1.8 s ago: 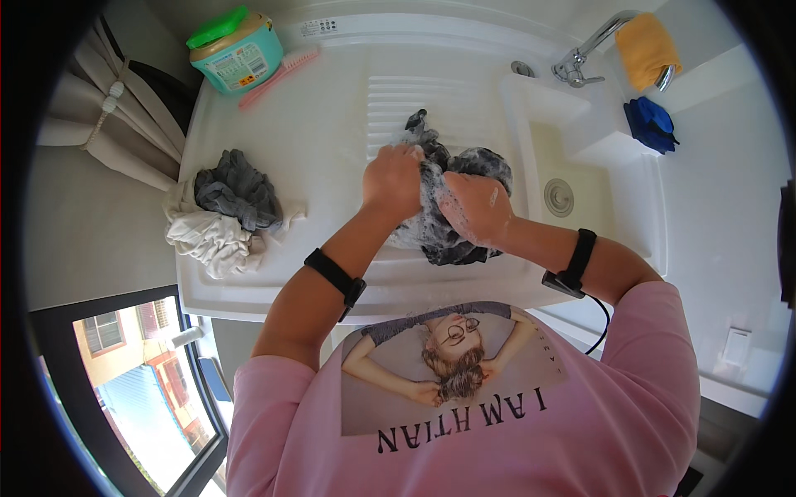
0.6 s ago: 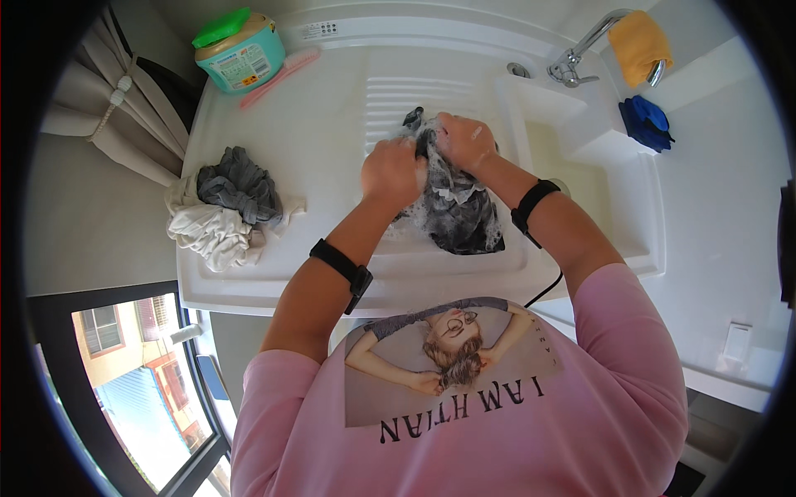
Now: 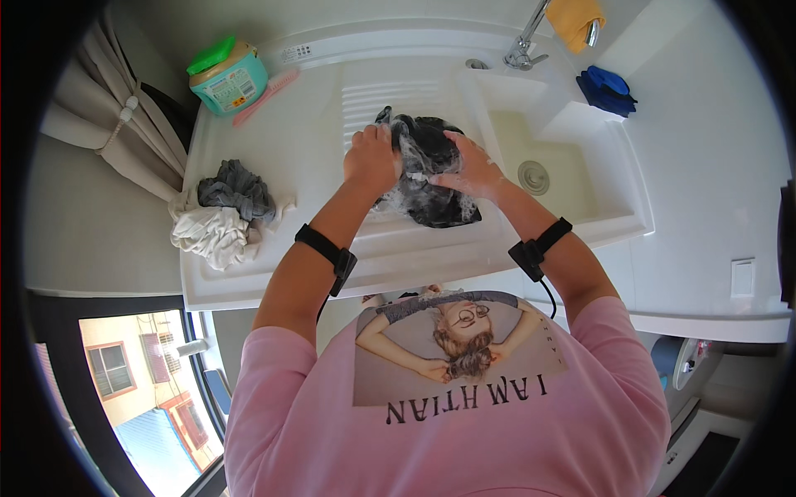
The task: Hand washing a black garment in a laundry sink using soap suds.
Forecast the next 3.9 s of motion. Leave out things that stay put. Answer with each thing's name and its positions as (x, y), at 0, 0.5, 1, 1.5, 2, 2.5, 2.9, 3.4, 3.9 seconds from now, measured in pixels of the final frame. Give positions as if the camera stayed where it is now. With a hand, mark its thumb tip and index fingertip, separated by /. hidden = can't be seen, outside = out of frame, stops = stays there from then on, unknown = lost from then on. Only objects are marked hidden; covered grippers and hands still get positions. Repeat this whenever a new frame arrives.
black garment with white trim: (425, 171) (417, 173) (413, 122) (379, 93) (383, 133) (397, 159) (392, 164) (391, 166) (404, 163)
left hand: (393, 156)/(383, 126) (401, 159)/(412, 117) (373, 63)/(390, 55) (295, 23)/outside (284, 142)/(292, 123) (414, 192)/(392, 131) (402, 202)/(380, 168) (397, 184)/(389, 169) (397, 184)/(392, 168)
right hand: (435, 175)/(446, 135) (428, 205)/(419, 151) (421, 176)/(461, 106) (419, 125)/(423, 104) (479, 87)/(457, 72) (435, 122)/(445, 111) (417, 184)/(411, 162) (419, 175)/(420, 162) (425, 190)/(429, 179)

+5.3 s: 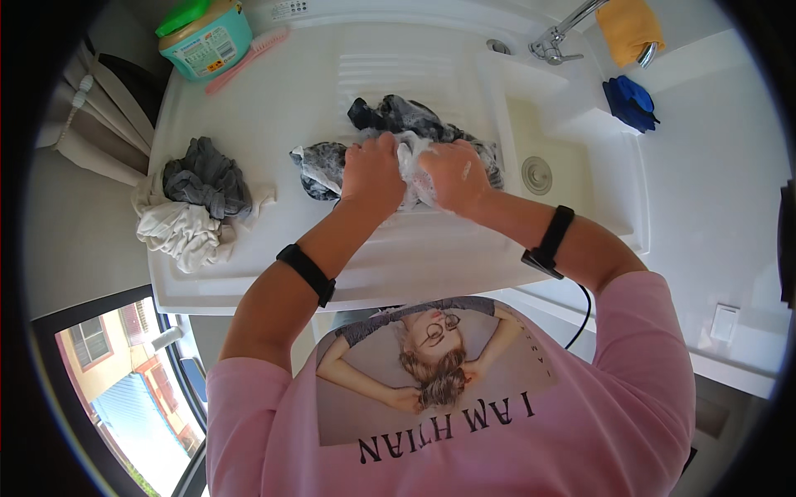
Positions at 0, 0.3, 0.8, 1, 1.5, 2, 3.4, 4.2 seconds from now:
black garment with white trim: (403, 152) (401, 149) (405, 160) (415, 136) (397, 149) (396, 154) (390, 156) (412, 147)
left hand: (394, 174)/(387, 149) (388, 169)/(389, 146) (399, 175)/(400, 139) (393, 166)/(400, 115) (395, 179)/(379, 127) (401, 177)/(377, 135) (378, 163)/(366, 139) (389, 159)/(382, 133)
right hand: (424, 166)/(430, 160) (405, 100)/(420, 86) (391, 110)/(397, 86) (428, 60)/(444, 34) (413, 143)/(412, 117) (403, 127)/(403, 105) (404, 153)/(408, 146) (409, 103)/(414, 104)

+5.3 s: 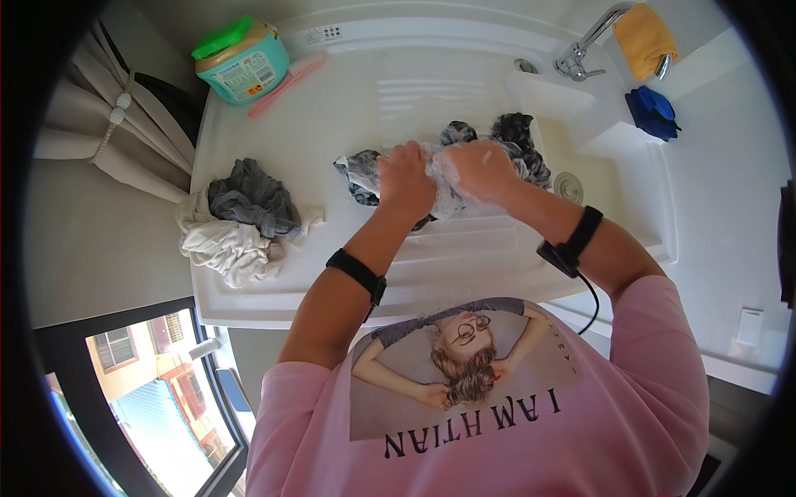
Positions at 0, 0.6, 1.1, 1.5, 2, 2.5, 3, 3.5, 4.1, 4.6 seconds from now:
black garment with white trim: (440, 171) (448, 168) (449, 158) (467, 155) (470, 163) (470, 152) (485, 115) (463, 126) (414, 181) (417, 179)
left hand: (425, 181)/(417, 158) (427, 179)/(420, 155) (420, 176)/(414, 147) (465, 161)/(450, 115) (442, 170)/(404, 122) (471, 124)/(455, 83) (471, 33)/(440, 7) (340, 101)/(318, 75) (341, 179)/(329, 156) (408, 202)/(411, 139)
right hand: (449, 164)/(455, 161) (449, 153)/(458, 151) (494, 155)/(506, 107) (515, 169)/(530, 136) (530, 112)/(536, 85) (515, 138)/(529, 93) (458, 185)/(469, 144) (576, 81)/(584, 53) (493, 178)/(498, 128) (492, 182)/(499, 143)

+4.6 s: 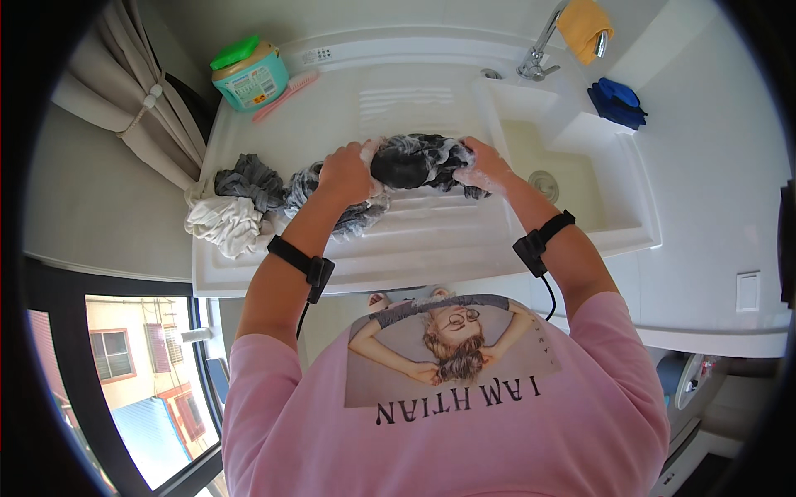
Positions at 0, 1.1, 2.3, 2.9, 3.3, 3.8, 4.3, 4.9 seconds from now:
black garment with white trim: (388, 174) (410, 188) (400, 198) (411, 187) (406, 189) (405, 185) (409, 169) (403, 188)
left hand: (379, 192)/(380, 138) (405, 194)/(401, 165) (392, 194)/(390, 174) (403, 187)/(401, 167) (397, 192)/(393, 175) (397, 185)/(394, 163) stops
right hand: (455, 174)/(461, 141) (416, 142)/(424, 130) (417, 187)/(421, 176) (428, 167)/(430, 157) (426, 192)/(430, 183) (431, 181)/(430, 140) (470, 135)/(465, 114) (425, 165)/(431, 144)

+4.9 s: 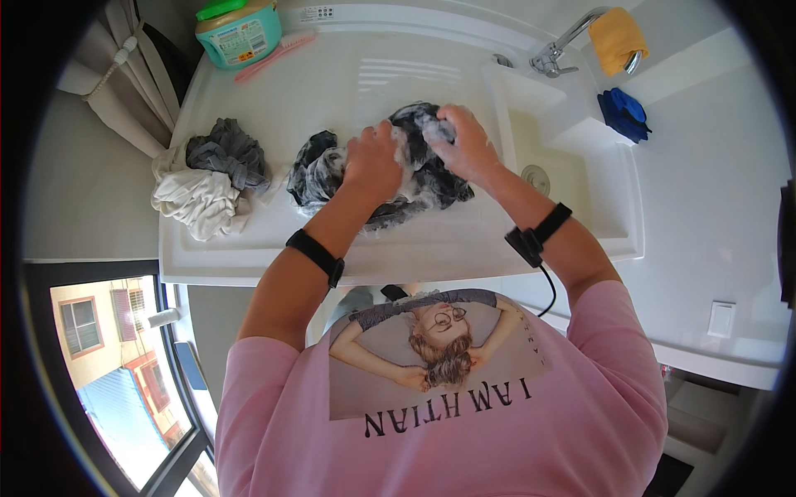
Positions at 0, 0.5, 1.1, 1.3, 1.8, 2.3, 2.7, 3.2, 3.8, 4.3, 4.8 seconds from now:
black garment with white trim: (398, 169) (399, 171) (401, 165) (403, 165) (403, 157) (410, 139) (401, 174) (394, 165) (396, 172) (394, 172) (402, 170)
left hand: (393, 164)/(390, 145) (395, 165)/(391, 146) (397, 164)/(393, 141) (397, 163)/(392, 140) (410, 129)/(413, 100) (386, 155)/(407, 106) (387, 192)/(411, 153) (392, 179)/(407, 138) (389, 187)/(393, 146) (397, 184)/(396, 150) (400, 183)/(399, 144)
right hand: (427, 148)/(436, 125) (417, 140)/(433, 127) (430, 114)/(438, 100) (422, 132)/(430, 110) (442, 164)/(456, 104) (485, 123)/(491, 99) (470, 178)/(478, 136) (460, 160)/(466, 116) (420, 159)/(429, 148) (423, 154)/(429, 149) (422, 142)/(425, 136)

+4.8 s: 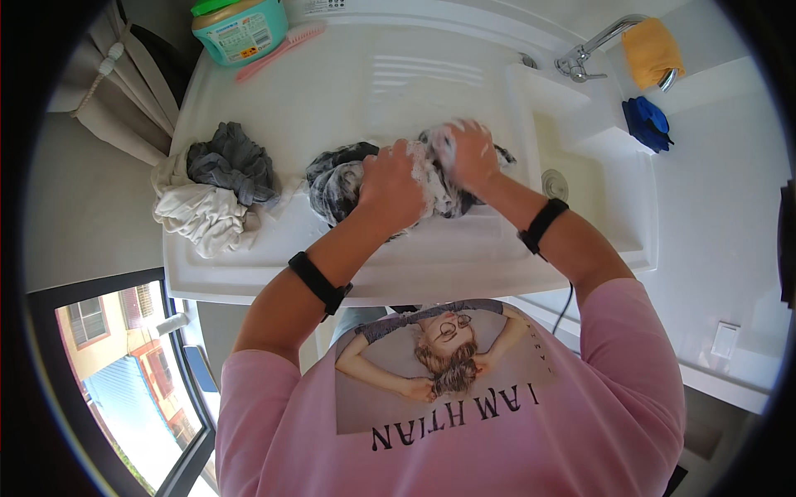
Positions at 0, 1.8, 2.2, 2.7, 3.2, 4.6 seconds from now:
black garment with white trim: (413, 180) (407, 179) (406, 180) (403, 171) (410, 160) (409, 172)
left hand: (410, 194)/(409, 152) (407, 178)/(399, 162) (406, 186)/(402, 149) (408, 174)/(402, 138) (407, 168)/(401, 135) (419, 174)/(418, 148)
right hand: (433, 151)/(437, 144) (438, 160)/(441, 158) (443, 152)/(449, 150) (432, 120)/(449, 108) (451, 130)/(463, 101) (442, 111)/(450, 100)

